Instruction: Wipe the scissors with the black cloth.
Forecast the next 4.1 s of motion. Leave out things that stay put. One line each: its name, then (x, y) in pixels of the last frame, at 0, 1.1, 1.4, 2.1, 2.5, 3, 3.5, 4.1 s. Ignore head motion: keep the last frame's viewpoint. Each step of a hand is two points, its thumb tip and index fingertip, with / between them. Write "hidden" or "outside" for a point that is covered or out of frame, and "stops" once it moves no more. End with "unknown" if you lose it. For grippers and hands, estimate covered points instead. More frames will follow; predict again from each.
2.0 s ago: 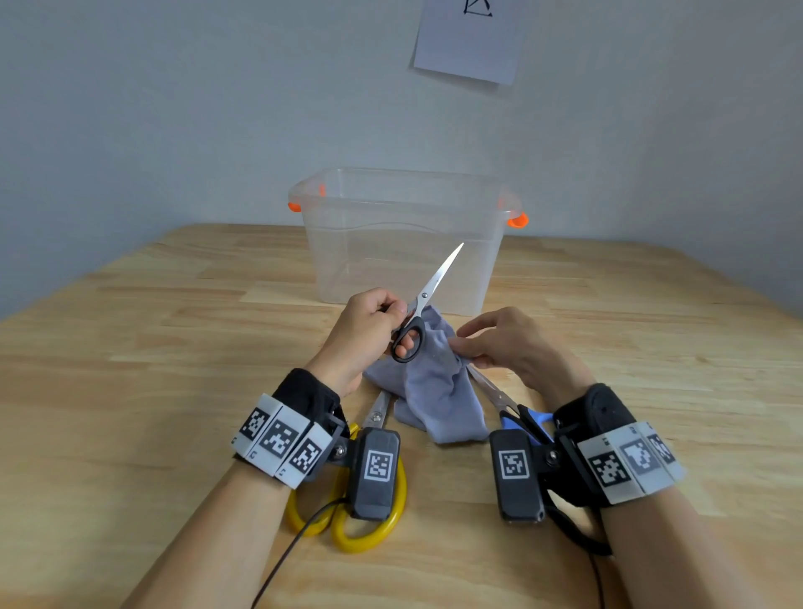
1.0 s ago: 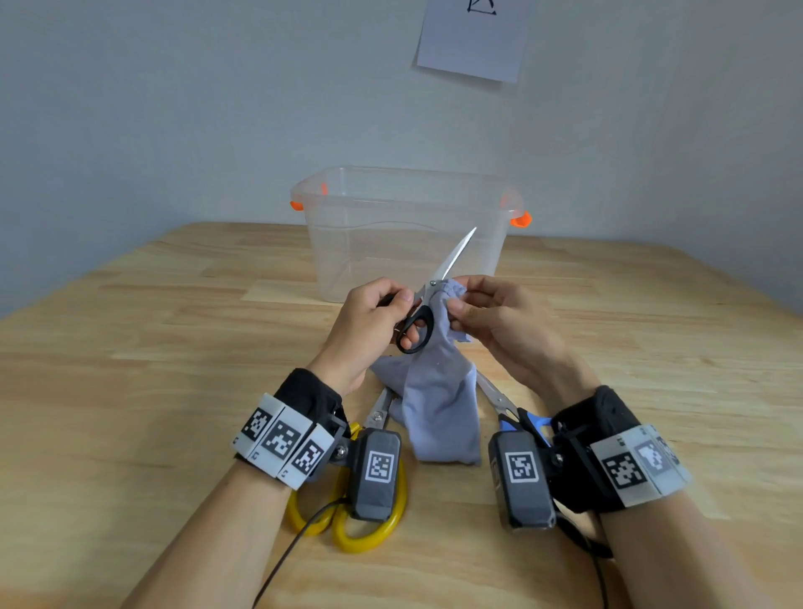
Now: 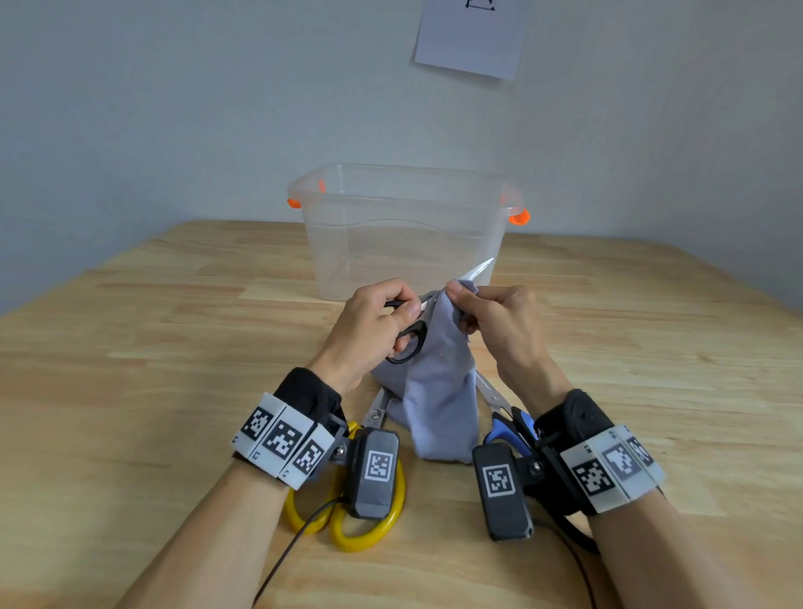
small black-handled scissors: (429, 303) (430, 307) (426, 308) (411, 287) (415, 289) (427, 294) (428, 302) (430, 308)
grey cloth: (439, 379) (443, 367) (449, 362) (448, 366) (441, 372) (440, 377) (439, 378) (443, 371)
left hand: (413, 303)/(412, 319) (409, 304)/(409, 321) (404, 307)/(403, 323) (430, 337)/(404, 302) (428, 326)/(400, 292) (415, 317)/(412, 300) (420, 326)/(414, 311) (419, 331)/(414, 317)
right hand: (451, 287)/(461, 321) (475, 271)/(474, 307) (485, 270)/(487, 312) (470, 279)/(466, 309) (446, 289)/(440, 311) (432, 293)/(429, 313) (435, 292)/(429, 302) (456, 280)/(450, 303)

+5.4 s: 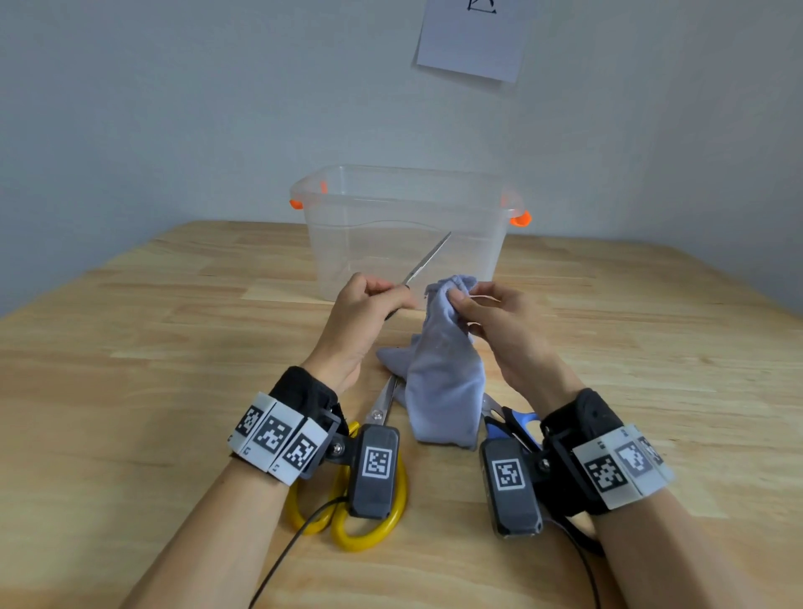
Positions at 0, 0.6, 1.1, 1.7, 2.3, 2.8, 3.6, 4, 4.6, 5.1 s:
small black-handled scissors: (410, 278) (425, 282) (432, 278) (434, 284) (441, 290) (436, 289) (441, 294) (438, 284) (437, 269) (441, 269)
grey cloth: (443, 368) (449, 373) (445, 372) (436, 381) (434, 388) (435, 385) (435, 387) (433, 381) (428, 365) (433, 368)
left hand: (418, 297)/(400, 294) (403, 269)/(429, 305) (397, 273)/(421, 298) (399, 286)/(408, 299) (408, 285)/(410, 303) (404, 285)/(404, 303) (409, 287)/(411, 306) (413, 279)/(416, 299) (416, 274)/(417, 284) (415, 274)/(417, 288)
right hand: (450, 294)/(455, 300) (471, 298)/(504, 330) (469, 271)/(472, 293) (447, 306)/(442, 297) (438, 301)/(431, 318) (440, 299)/(433, 320) (441, 290)/(425, 322) (434, 292)/(425, 310) (433, 266)/(423, 294) (431, 267)/(435, 297)

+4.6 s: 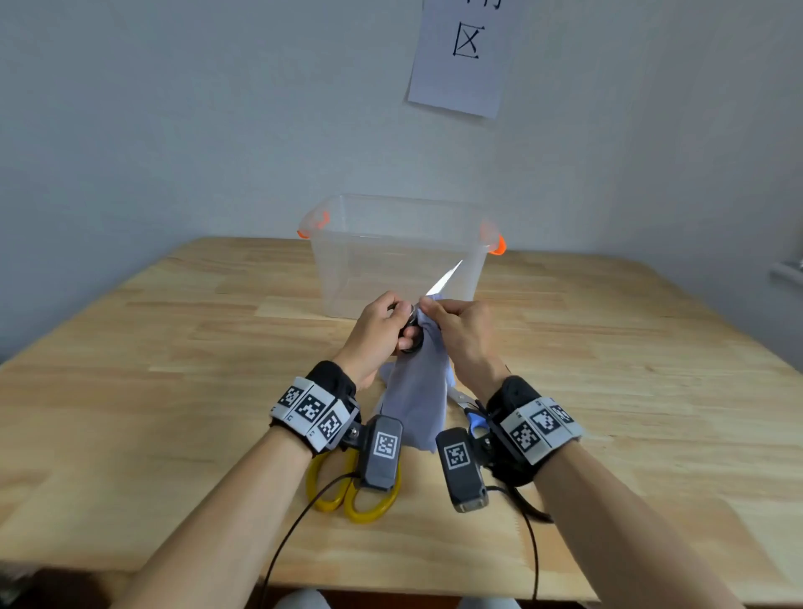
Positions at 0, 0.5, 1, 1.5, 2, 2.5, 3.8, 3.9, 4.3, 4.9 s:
small black-handled scissors: (424, 303) (428, 302) (429, 310) (425, 314) (425, 319) (422, 321) (427, 324) (427, 324) (424, 325) (419, 326)
left hand: (407, 306)/(408, 315) (407, 306)/(409, 318) (409, 310)/(409, 323) (404, 315)/(404, 327) (401, 320)/(400, 330) (403, 320)/(401, 329) (406, 321)/(402, 327) (408, 323)/(404, 327) (406, 323)/(402, 328) (399, 325)/(395, 333)
right hand: (421, 299)/(413, 321) (420, 299)/(423, 324) (423, 305)/(421, 327) (420, 307)/(431, 333) (422, 306)/(432, 330) (431, 304)/(435, 323) (434, 308)/(438, 322) (441, 309)/(444, 319) (441, 307)/(443, 318) (434, 308)/(432, 327)

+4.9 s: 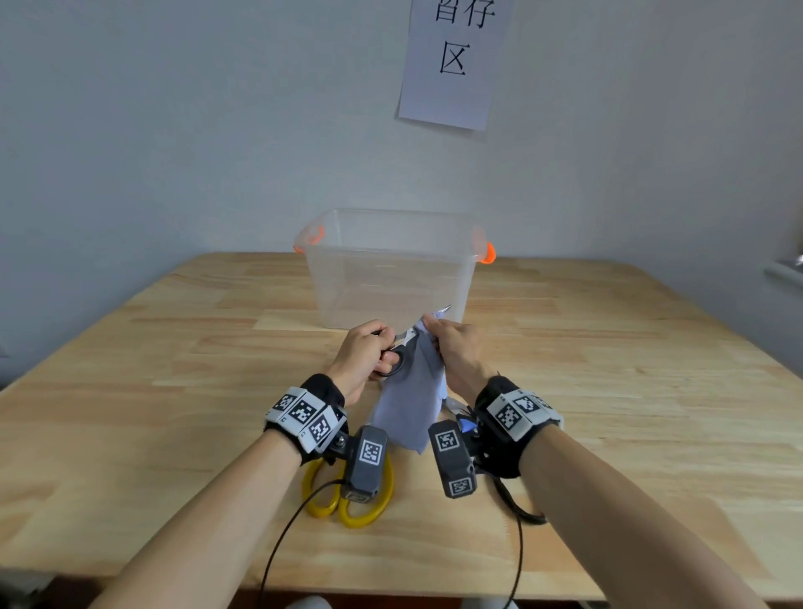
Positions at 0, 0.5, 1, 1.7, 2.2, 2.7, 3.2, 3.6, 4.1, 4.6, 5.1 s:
grey cloth: (412, 390) (412, 386) (417, 375) (420, 405) (419, 403) (416, 405) (413, 407) stops
right hand: (424, 318)/(423, 335) (424, 312)/(426, 330) (439, 309)/(433, 323) (405, 333)/(425, 357) (412, 344)/(396, 352) (410, 335)/(401, 347) (413, 341)/(403, 352) (409, 342)/(405, 357) (413, 330)/(404, 349) (413, 337)/(410, 356) (408, 341)/(406, 360)

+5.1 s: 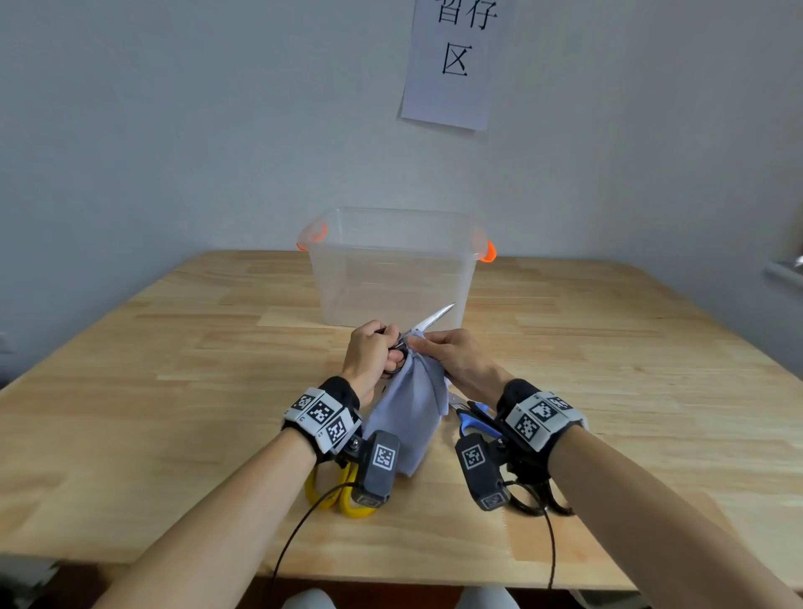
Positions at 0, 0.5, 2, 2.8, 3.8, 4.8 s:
grey cloth: (410, 403) (411, 403) (409, 393) (415, 384) (407, 389) (415, 382)
right hand: (409, 337)/(408, 356) (409, 334)/(405, 350) (408, 326)/(404, 339) (427, 316)/(420, 331) (412, 317)/(406, 336) (435, 312)/(430, 332)

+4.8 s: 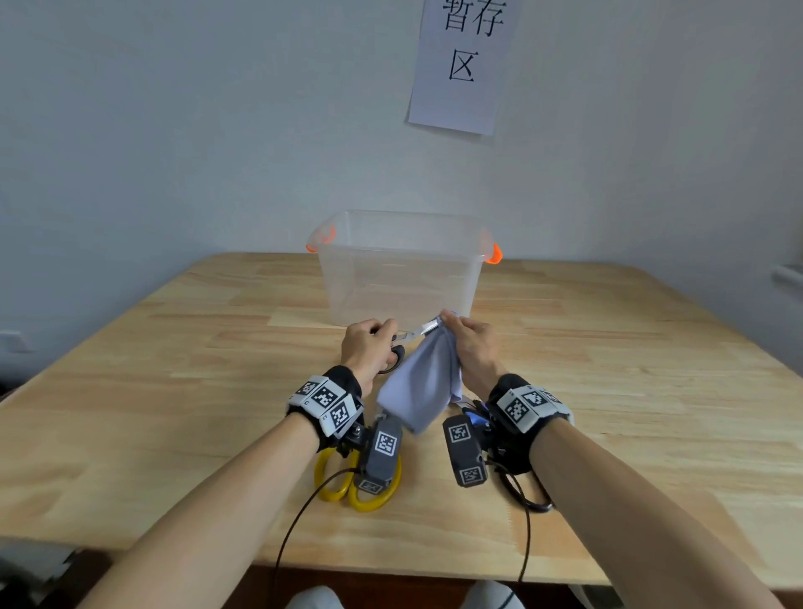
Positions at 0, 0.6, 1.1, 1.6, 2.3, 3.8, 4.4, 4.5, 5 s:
small black-handled scissors: (409, 335) (404, 332) (415, 335) (423, 338) (428, 339) (416, 340) stops
grey cloth: (422, 380) (428, 403) (423, 400) (420, 393) (419, 391) (421, 383) (423, 379) (415, 391) (418, 387)
left hand: (390, 326)/(391, 336) (385, 330)/(384, 341) (394, 333)/(392, 344) (406, 330)/(410, 341) (412, 329)/(405, 345) (400, 331)/(401, 342) (393, 333)/(390, 344) stops
right hand: (442, 312)/(436, 332) (420, 338)/(428, 348) (424, 341)/(413, 347) (420, 338)/(416, 339) (423, 334)/(419, 348) (432, 324)/(426, 335) (429, 322)/(417, 331) (417, 327)/(409, 339) (423, 324)/(414, 334)

